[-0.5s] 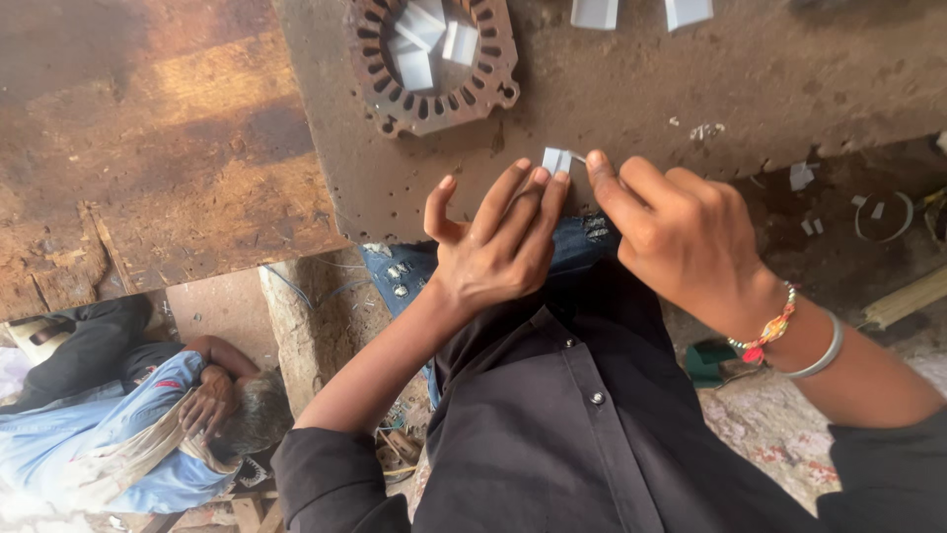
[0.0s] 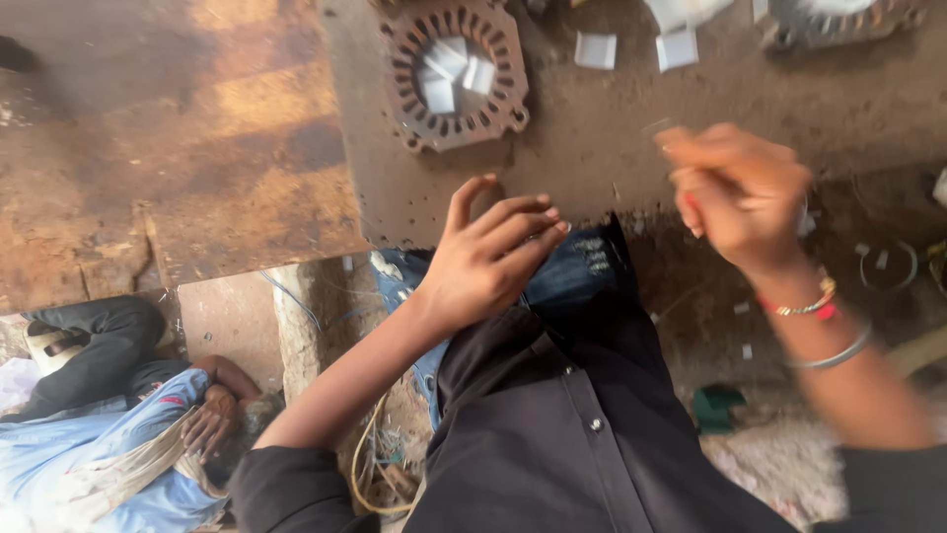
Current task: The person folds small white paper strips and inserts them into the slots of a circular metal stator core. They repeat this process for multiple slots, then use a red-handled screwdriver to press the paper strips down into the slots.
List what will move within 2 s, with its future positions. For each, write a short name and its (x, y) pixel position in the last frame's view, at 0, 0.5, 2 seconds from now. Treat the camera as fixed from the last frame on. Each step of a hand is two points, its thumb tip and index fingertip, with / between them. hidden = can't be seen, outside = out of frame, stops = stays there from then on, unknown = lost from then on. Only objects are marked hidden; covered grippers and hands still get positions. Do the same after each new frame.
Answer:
red-handled screwdriver: (685, 185) (696, 166) (597, 277)
small white paper strip: (595, 50) (589, 56) (565, 183)
left hand: (534, 227)/(565, 205) (574, 129)/(594, 74) (534, 207)/(553, 189)
right hand: (680, 169)/(659, 154) (702, 150)/(698, 119) (649, 288)/(604, 272)

